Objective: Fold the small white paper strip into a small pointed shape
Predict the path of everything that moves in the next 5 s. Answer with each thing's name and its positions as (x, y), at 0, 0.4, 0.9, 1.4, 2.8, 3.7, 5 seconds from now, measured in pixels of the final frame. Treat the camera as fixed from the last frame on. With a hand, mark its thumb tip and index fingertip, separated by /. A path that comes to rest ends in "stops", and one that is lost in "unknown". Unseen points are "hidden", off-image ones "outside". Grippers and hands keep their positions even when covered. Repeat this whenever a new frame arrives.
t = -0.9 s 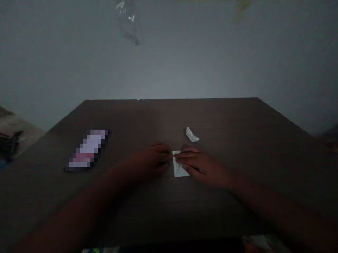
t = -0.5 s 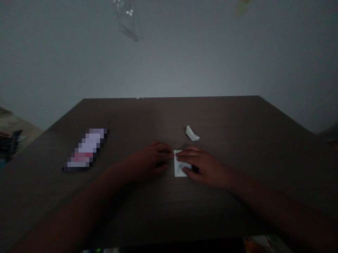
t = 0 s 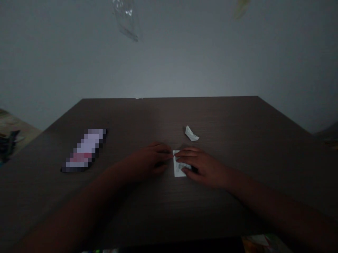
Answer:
small white printed paper: (182, 164) (181, 163) (182, 164) (181, 164) (179, 157) (180, 158) (185, 162)
left hand: (164, 166)/(173, 162) (165, 158)/(171, 156) (163, 160)/(172, 157) (166, 157)/(172, 152) (169, 163)/(173, 165) (172, 165)/(172, 172) (176, 158)/(174, 147)
right hand: (182, 168)/(173, 164) (181, 169)/(173, 165) (182, 170)/(170, 161) (183, 170)/(171, 163) (185, 165)/(178, 162) (184, 166)/(179, 165) (185, 156)/(188, 145)

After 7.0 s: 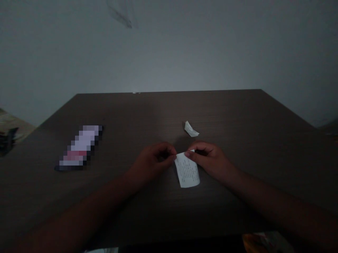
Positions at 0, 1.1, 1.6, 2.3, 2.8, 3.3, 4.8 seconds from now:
small white printed paper: (187, 169) (177, 168) stops
left hand: (175, 157)/(175, 160) (167, 159)/(174, 160) (167, 159)/(174, 159) (166, 158)/(174, 157) (166, 161)/(169, 157) (165, 163)/(168, 159) (167, 176)/(170, 157)
right hand: (183, 153)/(186, 157) (181, 157)/(178, 158) (182, 156)/(179, 157) (183, 164)/(178, 157) (184, 164)/(179, 160) (184, 163)/(178, 160) (188, 180)/(178, 159)

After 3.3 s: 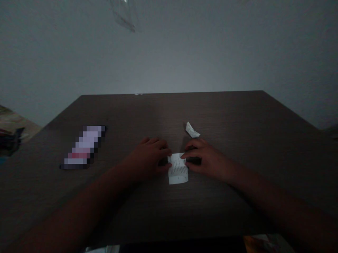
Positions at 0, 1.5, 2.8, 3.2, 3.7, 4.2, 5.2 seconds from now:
left hand: (167, 164)/(169, 160) (168, 176)/(171, 158) (174, 172)/(179, 163) (174, 173)/(180, 167) (174, 173)/(180, 167) (175, 173)/(183, 159) (176, 174)/(182, 161)
right hand: (185, 164)/(179, 161) (189, 181)/(179, 159) (187, 172)/(179, 156) (184, 155)/(185, 154) (186, 153)/(187, 152) (191, 174)/(190, 166) (186, 148)/(190, 151)

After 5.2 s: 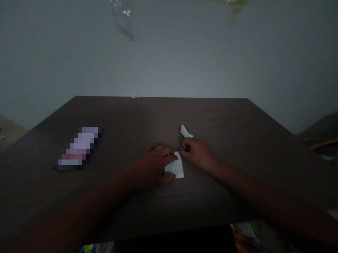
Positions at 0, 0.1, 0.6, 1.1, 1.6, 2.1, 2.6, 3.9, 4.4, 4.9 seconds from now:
left hand: (170, 174)/(177, 162) (171, 173)/(176, 162) (173, 174)/(177, 157) (173, 176)/(176, 156) (169, 176)/(176, 161) (169, 180)/(177, 163) (171, 181)/(177, 162) stops
right hand: (180, 150)/(184, 153) (181, 150)/(183, 152) (180, 155)/(177, 155) (183, 173)/(184, 175) (184, 169)/(182, 170) (185, 181)/(182, 170) (183, 162)/(186, 155) (184, 156)/(188, 153) (182, 179)/(180, 164) (183, 181)/(180, 168)

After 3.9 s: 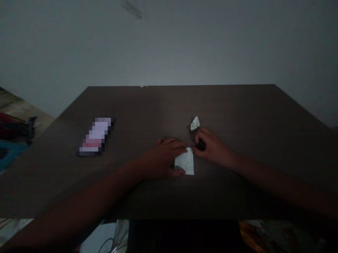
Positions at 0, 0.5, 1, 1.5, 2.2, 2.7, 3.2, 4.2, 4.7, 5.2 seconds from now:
small white printed paper: (184, 161) (183, 161) (182, 162) (182, 163) (182, 162) (181, 163) (182, 161) (181, 152) (183, 154) (183, 156)
left hand: (181, 172)/(188, 154) (179, 170)/(187, 154) (179, 172)/(187, 155) (179, 173)/(186, 156) (177, 172)/(185, 155) (177, 173)/(185, 156) (177, 170)/(185, 149) (178, 153)/(184, 149) (178, 154)/(183, 151) (181, 162)/(184, 152)
right hand: (193, 148)/(197, 145) (191, 170)/(189, 155) (191, 172)/(188, 159) (192, 149)/(193, 145) (188, 173)/(182, 149) (189, 160)/(187, 147) (190, 150)/(187, 144) (188, 156)/(188, 157) (188, 159)/(184, 153) (192, 161)/(187, 159)

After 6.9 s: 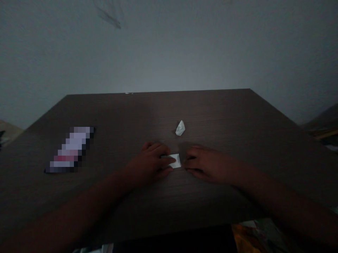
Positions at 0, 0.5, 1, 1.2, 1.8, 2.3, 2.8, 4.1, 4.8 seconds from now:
left hand: (169, 168)/(174, 163) (170, 171)/(175, 166) (167, 164)/(172, 167) (166, 161)/(171, 164) (166, 160)/(169, 161) (162, 164)/(170, 163) (160, 163)/(170, 164) (157, 166)/(168, 167) (167, 163)/(169, 157)
right hand: (188, 170)/(186, 172) (194, 170)/(186, 172) (182, 167)/(175, 165) (182, 168)/(175, 166) (180, 173)/(174, 167) (181, 174)/(175, 167) (180, 174)/(174, 168) (180, 174)/(171, 167) (179, 169)/(171, 165)

